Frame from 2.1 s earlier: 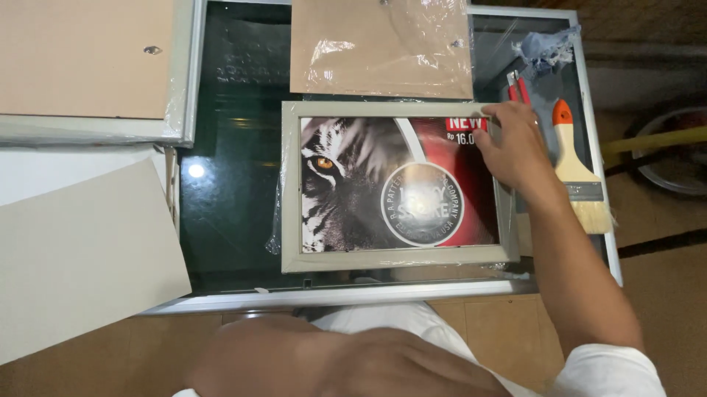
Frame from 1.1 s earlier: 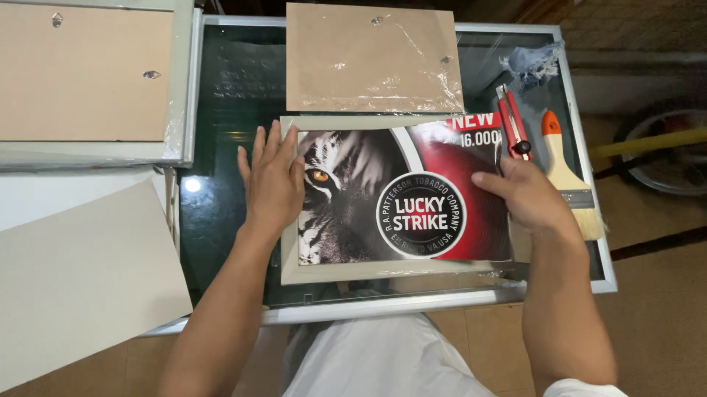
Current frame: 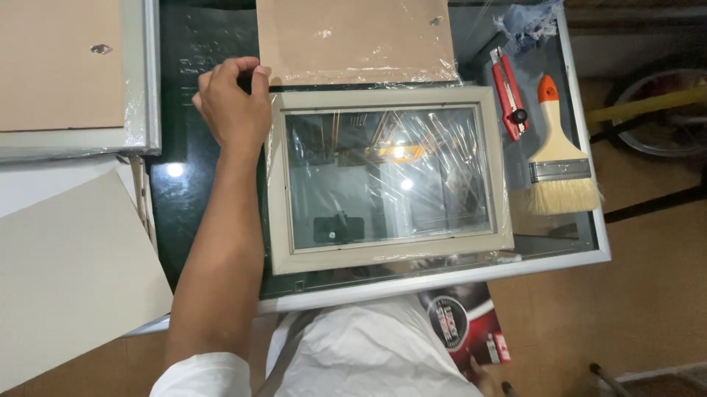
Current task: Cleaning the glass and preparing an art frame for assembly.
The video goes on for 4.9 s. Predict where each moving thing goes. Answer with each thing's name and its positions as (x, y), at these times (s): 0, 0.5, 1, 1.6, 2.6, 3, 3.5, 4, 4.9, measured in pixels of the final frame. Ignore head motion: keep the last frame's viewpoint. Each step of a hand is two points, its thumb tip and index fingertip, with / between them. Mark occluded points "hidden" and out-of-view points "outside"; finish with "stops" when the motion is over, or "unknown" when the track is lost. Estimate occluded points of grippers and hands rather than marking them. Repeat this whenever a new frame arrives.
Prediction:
wide paintbrush with orange-tipped handle: (557, 152) (557, 152) (557, 152) (557, 152) (319, 114) (506, 111) (390, 167) (335, 216) (457, 209)
left hand: (260, 72)/(256, 68) (257, 72)/(254, 70) (255, 71)/(255, 70) (264, 81)/(256, 76) (276, 90)/(269, 84) (273, 85)/(267, 83) stops
right hand: (476, 348)/(469, 345) (468, 278)/(467, 276) (523, 289)/(526, 283) (573, 173)/(630, 140) (302, 175)/(303, 100) (509, 137)/(519, 78) (381, 210)/(373, 154) (340, 243)/(333, 180) (478, 228)/(425, 207)

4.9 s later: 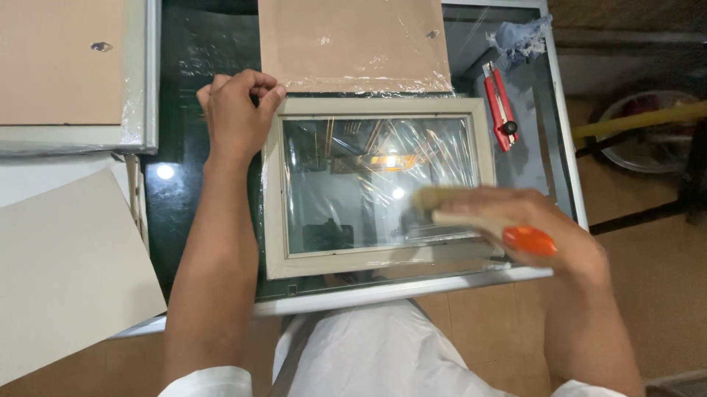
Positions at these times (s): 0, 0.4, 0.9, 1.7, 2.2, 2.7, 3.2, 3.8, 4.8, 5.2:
wide paintbrush with orange-tipped handle: (470, 216) (409, 162) (374, 209) (405, 218) (424, 208) (384, 170) (556, 145) (495, 115) (435, 123) (443, 235)
left hand: (279, 93)/(274, 88) (278, 92)/(272, 88) (278, 89)/(274, 86) (276, 88)/(274, 88) (277, 88)/(274, 87) (278, 89)/(272, 89) (278, 89)/(273, 90) (275, 89)/(273, 89) (292, 99)/(274, 86) (294, 105)/(277, 90)
right hand: (489, 235)/(437, 214) (408, 174)/(390, 160) (387, 220)/(345, 204) (407, 244)/(384, 182) (413, 216)/(410, 185) (370, 177)/(373, 143) (547, 149)/(547, 127) (487, 123)/(481, 93) (433, 141)/(428, 118) (442, 245)/(415, 235)

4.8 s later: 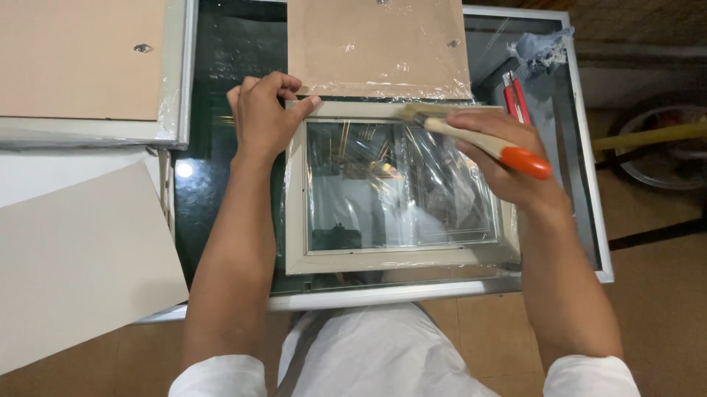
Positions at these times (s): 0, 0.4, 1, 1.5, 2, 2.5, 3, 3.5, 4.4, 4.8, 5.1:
wide paintbrush with orange-tipped handle: (455, 129) (459, 241) (393, 194) (387, 253) (381, 148) (454, 131) (344, 121) (387, 183) (351, 212) (339, 212) (397, 192)
left hand: (316, 102)/(299, 89) (317, 108)/(301, 93) (309, 101)/(300, 94) (290, 82)/(289, 78) (369, 151)/(371, 123) (460, 133)/(460, 119) (353, 126)/(360, 112) (396, 183)/(400, 182) (357, 211)/(360, 207) (349, 214)/(347, 195) (419, 205)/(412, 163)
right hand: (455, 146)/(451, 124) (462, 250)/(436, 238) (399, 203)/(381, 193) (394, 270)/(377, 242) (491, 118)/(494, 86) (517, 124)/(510, 99) (523, 126)/(511, 103) (534, 122)/(511, 96) (525, 124)/(508, 101) (475, 136)/(490, 104) (407, 222)/(406, 201)

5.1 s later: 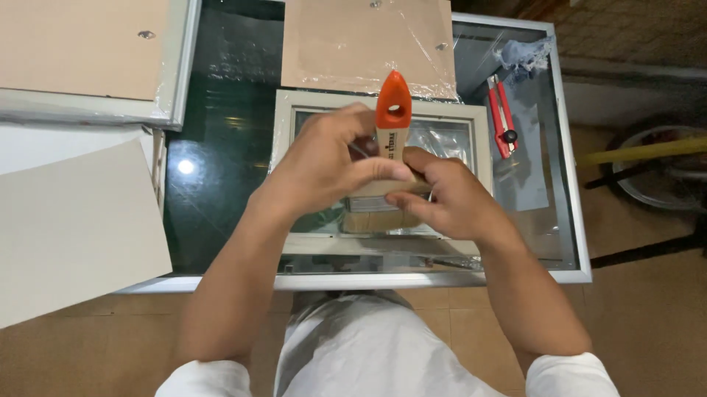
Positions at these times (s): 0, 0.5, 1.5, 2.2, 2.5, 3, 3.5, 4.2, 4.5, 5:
wide paintbrush with orange-tipped handle: (387, 171) (329, 184) (402, 173) (462, 219) (476, 178) (450, 160) (494, 118) (480, 154) (416, 154) (539, 191)
left hand: (406, 181)/(401, 140) (302, 74)/(296, 76) (308, 89)/(295, 89) (307, 84)/(293, 92) (308, 84)/(293, 92) (291, 67)/(288, 83) (302, 79)/(293, 90) (301, 79)/(292, 91) (304, 83)/(293, 89) (305, 84)/(294, 90)
right hand: (396, 203)/(396, 183) (353, 196)/(305, 169) (403, 183)/(378, 172) (470, 239)/(437, 227) (465, 192)/(450, 176) (443, 153)/(450, 113) (488, 117)/(485, 94) (470, 153)/(465, 128) (403, 151)/(400, 119) (526, 188)/(526, 163)

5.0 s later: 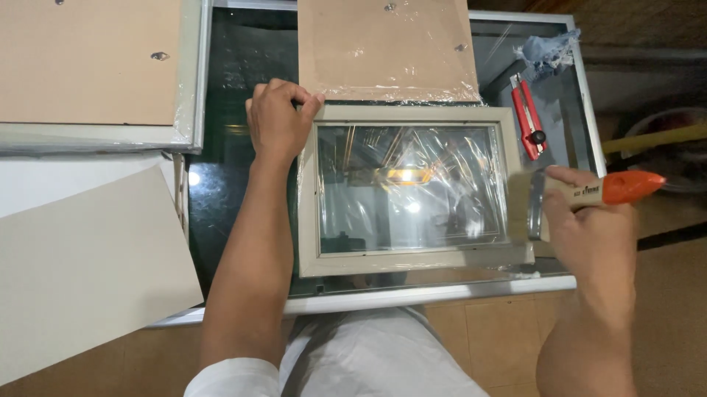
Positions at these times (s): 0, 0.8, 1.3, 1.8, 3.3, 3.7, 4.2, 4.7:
wide paintbrush with orange-tipped handle: (566, 201) (577, 183) (523, 240) (462, 242) (506, 208) (366, 189) (479, 138) (598, 133)
right hand: (552, 198)/(550, 173) (565, 182)/(573, 156) (523, 260)/(506, 241) (465, 259)/(442, 240) (503, 217)/(489, 192) (360, 197)/(350, 171) (468, 140)/(464, 108) (588, 130)/(582, 126)

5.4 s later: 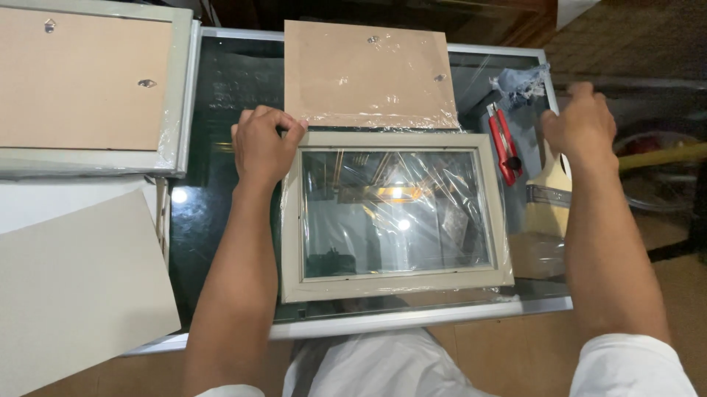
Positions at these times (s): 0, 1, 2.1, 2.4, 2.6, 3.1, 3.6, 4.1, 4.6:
frayed blue denim rag: (520, 84) (391, 180) (392, 171) (394, 166) (405, 152) (401, 162) (375, 179) (452, 173) (334, 178)
left hand: (301, 126)/(294, 137) (377, 187)/(377, 162) (395, 194)/(389, 180) (387, 185)/(375, 172) (354, 172)/(341, 153) (418, 201)/(395, 159) (376, 186)/(370, 185) (299, 140)/(296, 133) (300, 139)/(294, 132)
right hand: (551, 117)/(577, 93) (396, 181)/(402, 156) (411, 162)/(409, 153) (413, 164)/(412, 158) (460, 145)/(466, 136) (423, 172)/(435, 166) (372, 201)/(373, 166) (457, 181)/(455, 165) (343, 198)/(339, 172)

